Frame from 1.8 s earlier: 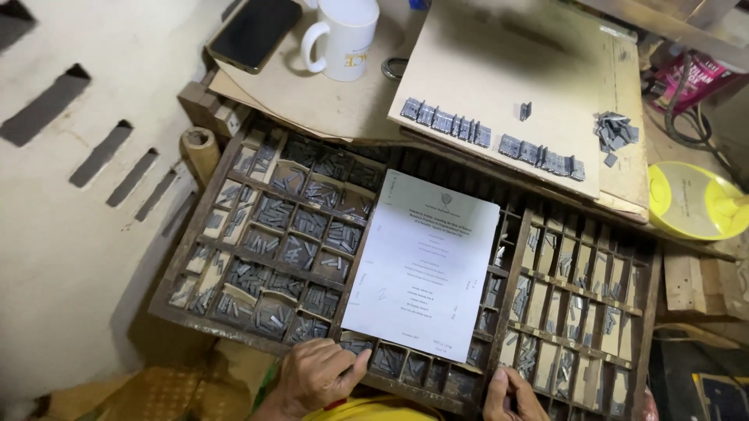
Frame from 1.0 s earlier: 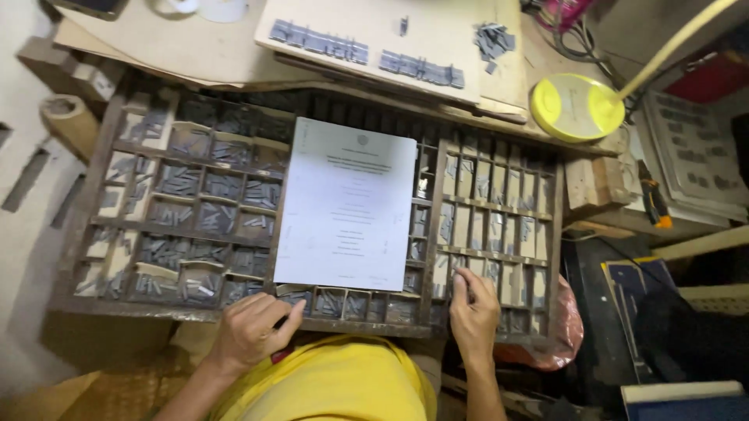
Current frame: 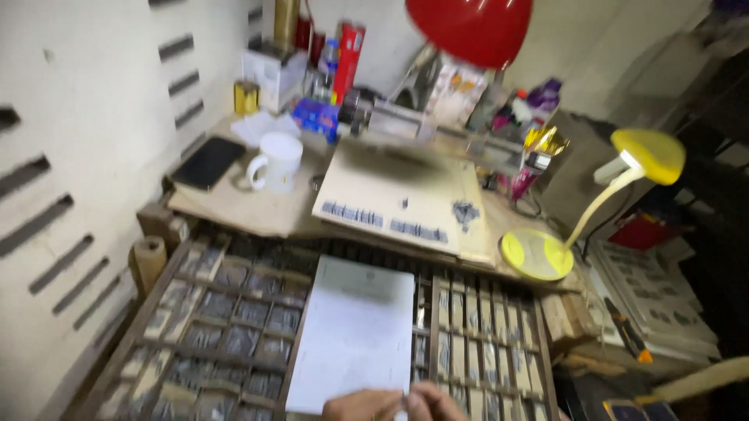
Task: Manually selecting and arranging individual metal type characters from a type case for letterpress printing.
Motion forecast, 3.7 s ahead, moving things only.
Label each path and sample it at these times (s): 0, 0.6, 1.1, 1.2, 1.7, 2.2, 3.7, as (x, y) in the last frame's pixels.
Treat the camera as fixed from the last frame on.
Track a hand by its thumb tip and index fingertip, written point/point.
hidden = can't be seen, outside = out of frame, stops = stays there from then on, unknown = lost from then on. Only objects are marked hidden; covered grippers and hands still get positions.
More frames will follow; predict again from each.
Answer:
small metal type piece: hidden (410, 394) (448, 214) (432, 204) (410, 207) stops
right hand: (412, 398)/(410, 386) (421, 401)/(418, 383) (456, 222)/(464, 206) (437, 210)/(445, 195) (411, 214)/(418, 198) (423, 211)/(416, 200) (415, 212)/(413, 207)

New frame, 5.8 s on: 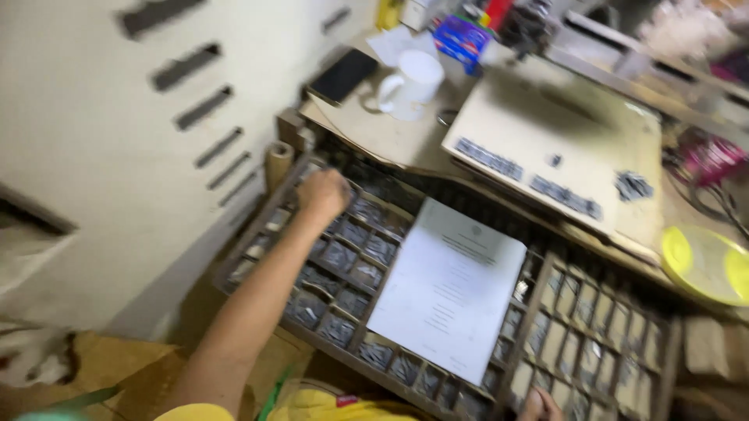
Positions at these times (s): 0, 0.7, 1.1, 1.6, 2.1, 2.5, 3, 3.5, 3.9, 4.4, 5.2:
small stack of metal type pieces: hidden hidden (458, 350) hidden hidden hidden hidden hidden hidden hidden (455, 368)
left hand: (345, 192)/(345, 194) (357, 211)/(356, 216) (444, 361)/(471, 336) (455, 377)/(473, 364) (425, 380)/(445, 366) (425, 380)/(442, 366) (456, 392)/(478, 378) (509, 418)/(529, 399) outside/(544, 405) (445, 373)/(460, 368) (451, 380)/(458, 360)

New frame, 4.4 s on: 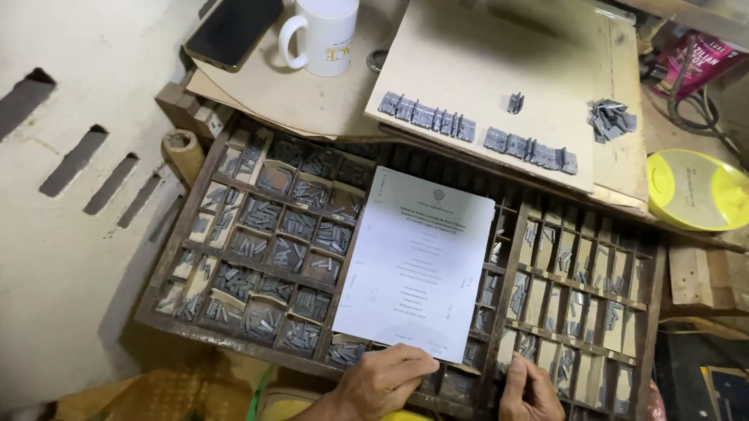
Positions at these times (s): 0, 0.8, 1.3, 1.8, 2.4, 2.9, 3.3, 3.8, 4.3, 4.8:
small metal type piece: hidden hidden hidden (571, 394) (543, 405) (497, 378) hidden hidden hidden hidden
left hand: (423, 370)/(437, 363) (429, 377)/(434, 354) (426, 379)/(433, 359) (441, 387)/(461, 373) (521, 419)/(545, 405) (479, 385)/(500, 385) (467, 379)/(499, 382) (428, 379)/(442, 369) (440, 380)/(448, 360) (466, 382)/(486, 373)
right hand: (515, 360)/(516, 352) (569, 379)/(564, 368) (540, 386)/(538, 372) (576, 404)/(575, 391) (553, 415)/(538, 402) (503, 389)/(487, 387) (517, 373)/(496, 383) (649, 306)/(639, 302) (588, 333)/(578, 338) (496, 381)/(478, 375)

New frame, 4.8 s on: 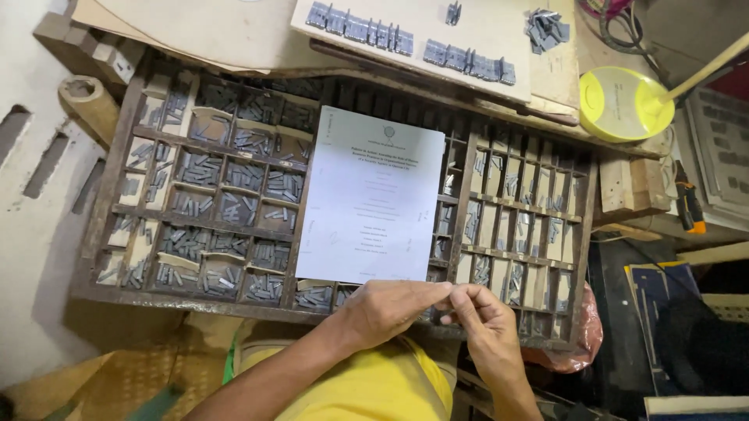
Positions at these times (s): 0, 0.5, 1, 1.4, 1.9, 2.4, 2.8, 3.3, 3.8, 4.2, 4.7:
small stack of metal type pieces: hidden (410, 302) (408, 300) (409, 300) (410, 300) (407, 305) (399, 298) hidden hidden hidden (427, 293)
left hand: (430, 300)/(446, 287) (431, 306)/(436, 281) (429, 304)/(433, 280) (427, 305)/(433, 281) (426, 305)/(433, 282) (425, 306)/(434, 285) (421, 301)/(420, 281) (391, 308)/(406, 294) (390, 306)/(404, 293) (391, 302)/(401, 287) (436, 297)/(443, 276)
right hand: (456, 295)/(440, 294) (450, 305)/(436, 295) (444, 306)/(433, 295) (442, 305)/(433, 294) (433, 311)/(436, 293) (437, 310)/(435, 296) (456, 315)/(451, 301) (581, 239)/(578, 231) (590, 204)/(577, 192) (578, 200)/(573, 204) (484, 291)/(476, 285)

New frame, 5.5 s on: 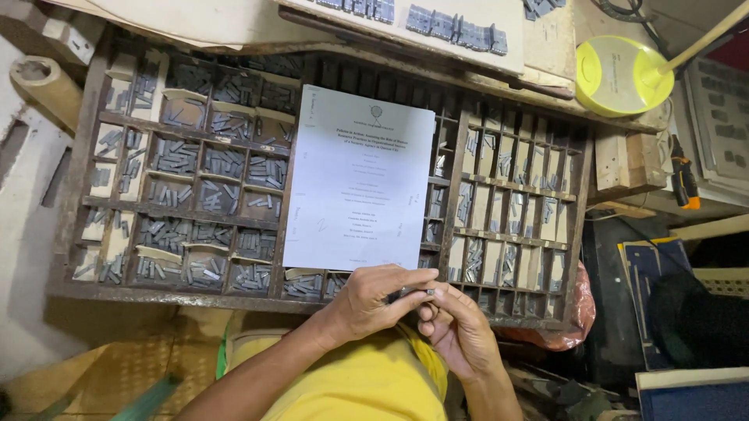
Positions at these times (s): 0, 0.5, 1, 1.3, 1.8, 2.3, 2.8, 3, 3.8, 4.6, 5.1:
left hand: (427, 296)/(436, 270) (429, 298)/(436, 270) (428, 298)/(442, 274) (426, 301)/(438, 275) (424, 303)/(433, 275) (421, 306)/(429, 273) (420, 306)/(428, 275) (420, 306)/(428, 275) (422, 307)/(428, 274) (413, 305)/(424, 288) (389, 307)/(397, 285)
right hand: (433, 291)/(426, 292) (437, 294)/(422, 288) (436, 299)/(430, 276) (433, 300)/(432, 275) (437, 304)/(442, 268) (459, 285)/(454, 279) (457, 283)/(452, 277) stops

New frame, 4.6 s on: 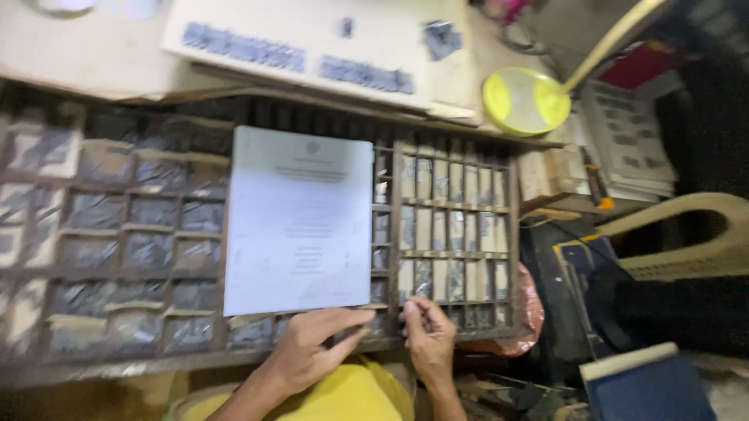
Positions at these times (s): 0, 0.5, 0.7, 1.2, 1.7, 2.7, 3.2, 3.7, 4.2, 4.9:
small stack of metal type pieces: hidden hidden hidden hidden hidden (360, 321) (361, 322) (361, 322) (361, 323) (339, 324)
small metal type piece: hidden hidden hidden hidden hidden (422, 310) (414, 323) hidden hidden hidden
left hand: (365, 334)/(373, 316) (343, 340)/(349, 316) (335, 339)/(347, 318) (333, 336)/(348, 324) (335, 335)/(347, 320) (375, 329)/(377, 307) (404, 335)/(418, 314) (385, 334)/(405, 315) (387, 318)/(393, 302) (362, 326)/(358, 301)
right hand: (408, 306)/(406, 301) (407, 305)/(400, 299) (418, 291)/(410, 291) (458, 196)/(457, 188) (457, 190)/(458, 197) (434, 316)/(427, 307) (420, 326)/(409, 318) (445, 284)/(440, 273) (427, 227)/(424, 210) (415, 301)/(414, 289)

